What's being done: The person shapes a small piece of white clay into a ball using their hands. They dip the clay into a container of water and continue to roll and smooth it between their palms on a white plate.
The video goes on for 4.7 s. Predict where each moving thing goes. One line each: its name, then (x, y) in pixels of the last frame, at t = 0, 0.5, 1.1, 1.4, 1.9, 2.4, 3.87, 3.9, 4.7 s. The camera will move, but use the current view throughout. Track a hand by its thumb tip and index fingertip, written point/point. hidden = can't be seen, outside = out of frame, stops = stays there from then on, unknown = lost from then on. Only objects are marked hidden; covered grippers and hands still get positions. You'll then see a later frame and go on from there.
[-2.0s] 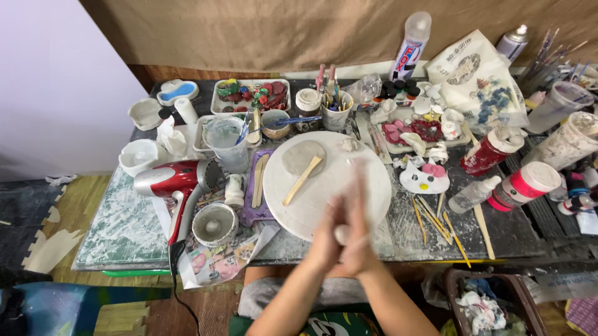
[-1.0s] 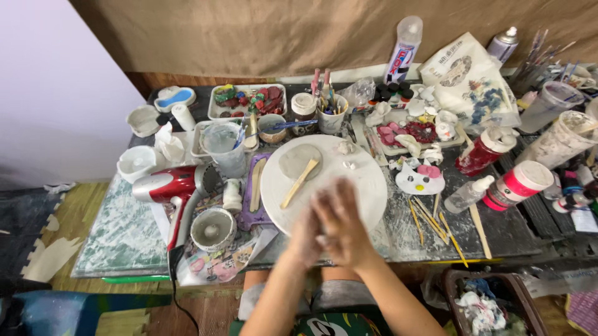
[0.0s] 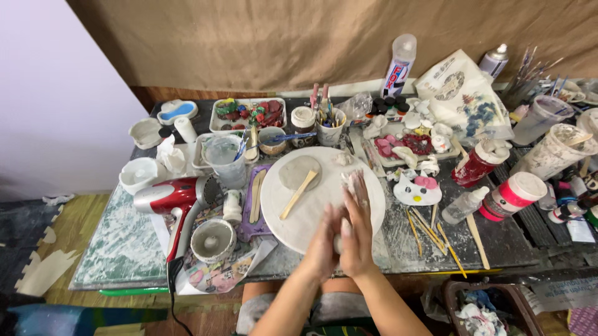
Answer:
small white clay ball: (338, 244) (349, 234) (363, 223) (351, 231) (323, 273) (322, 239) (348, 265) (347, 248) hidden
left hand: (322, 203)/(352, 201) (314, 199)/(346, 194) (303, 189)/(326, 168) (338, 200)/(347, 183) (332, 206)/(351, 192) (313, 202)/(331, 185) (340, 217)/(355, 201) (338, 213)/(354, 202) (314, 205)/(344, 197)
right hand: (340, 231)/(336, 196) (334, 238)/(321, 198) (361, 209)/(351, 176) (354, 211)/(360, 170) (326, 259)/(320, 205) (319, 238)/(322, 198) (367, 217)/(368, 176) (358, 226)/(360, 183) (323, 246)/(324, 205)

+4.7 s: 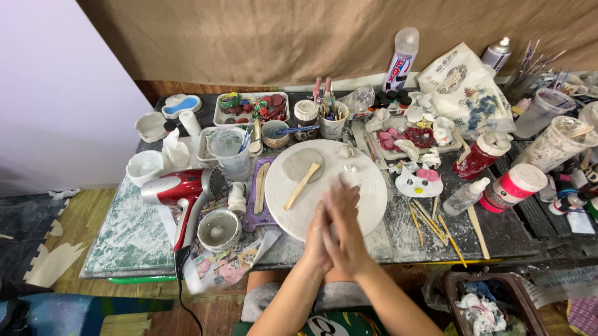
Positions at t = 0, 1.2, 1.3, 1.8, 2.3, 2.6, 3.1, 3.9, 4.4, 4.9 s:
small white clay ball: hidden (330, 235) (343, 231) (330, 234) (319, 237) (330, 229) (339, 219) (321, 232) hidden hidden
left hand: (316, 196)/(345, 188) (311, 192)/(337, 179) (327, 198)/(341, 178) (315, 199)/(335, 184) (303, 196)/(327, 178) (316, 200)/(336, 184) (305, 187)/(314, 165) (294, 195)/(321, 174) (278, 190)/(303, 161) (289, 187)/(310, 162)
right hand: (325, 233)/(326, 194) (336, 222)/(325, 179) (348, 224)/(336, 179) (332, 246)/(322, 192) (326, 249)/(327, 195) (333, 235)/(342, 187) (347, 203)/(339, 177) (319, 227)/(326, 186) (317, 252)/(318, 207) (322, 215)/(330, 180)

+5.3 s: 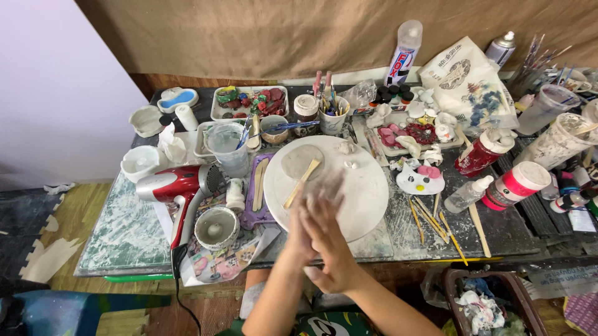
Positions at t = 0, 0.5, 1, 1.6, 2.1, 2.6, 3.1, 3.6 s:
left hand: (301, 192)/(330, 176) (297, 193)/(327, 181) (296, 202)/(320, 184) (316, 205)/(334, 190) (288, 196)/(326, 176) (306, 198)/(328, 182) (319, 200)/(340, 184) (281, 202)/(304, 172)
right hand: (318, 256)/(314, 204) (316, 243)/(312, 198) (313, 232)/(313, 194) (312, 251)/(306, 206) (315, 237)/(315, 208) (308, 229)/(303, 192) (330, 247)/(315, 206) (331, 219)/(340, 183)

